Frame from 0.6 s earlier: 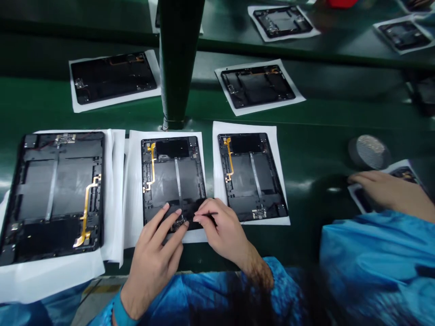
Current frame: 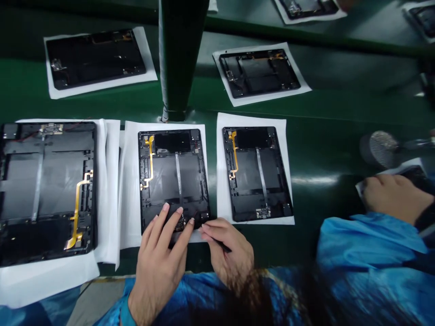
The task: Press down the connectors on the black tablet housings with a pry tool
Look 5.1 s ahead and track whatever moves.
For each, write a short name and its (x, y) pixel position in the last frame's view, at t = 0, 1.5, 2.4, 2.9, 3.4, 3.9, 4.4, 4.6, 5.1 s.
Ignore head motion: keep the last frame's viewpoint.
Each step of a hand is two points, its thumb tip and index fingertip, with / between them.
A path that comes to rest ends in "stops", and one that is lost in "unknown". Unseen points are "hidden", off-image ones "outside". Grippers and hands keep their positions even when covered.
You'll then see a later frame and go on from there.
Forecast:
black pry tool: (219, 242) (220, 235) (221, 234) (224, 235) (213, 242) stops
left hand: (180, 239)/(190, 221) (186, 236)/(187, 212) (183, 234)/(192, 216) (175, 239)/(188, 225) (180, 242)/(185, 228) stops

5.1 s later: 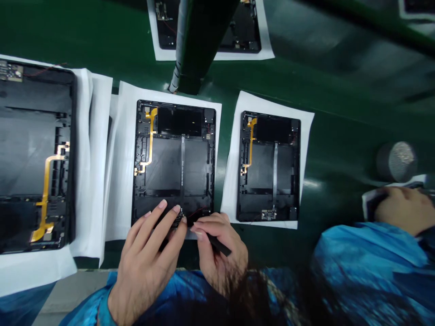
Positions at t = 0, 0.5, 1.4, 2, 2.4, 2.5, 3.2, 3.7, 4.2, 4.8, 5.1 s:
black pry tool: (217, 243) (216, 223) (227, 226) (230, 226) (235, 228) (237, 225) (237, 234) (237, 234) (241, 233) (236, 232) (232, 233)
right hand: (198, 229)/(192, 228) (201, 218)/(195, 220) (213, 214)/(203, 224) (215, 217)/(203, 218) (221, 214)/(209, 217) (221, 214)/(212, 216) (221, 218)/(212, 219) (216, 220)/(211, 222) (218, 220)/(212, 220) (216, 221)/(210, 220) (210, 221)/(206, 221)

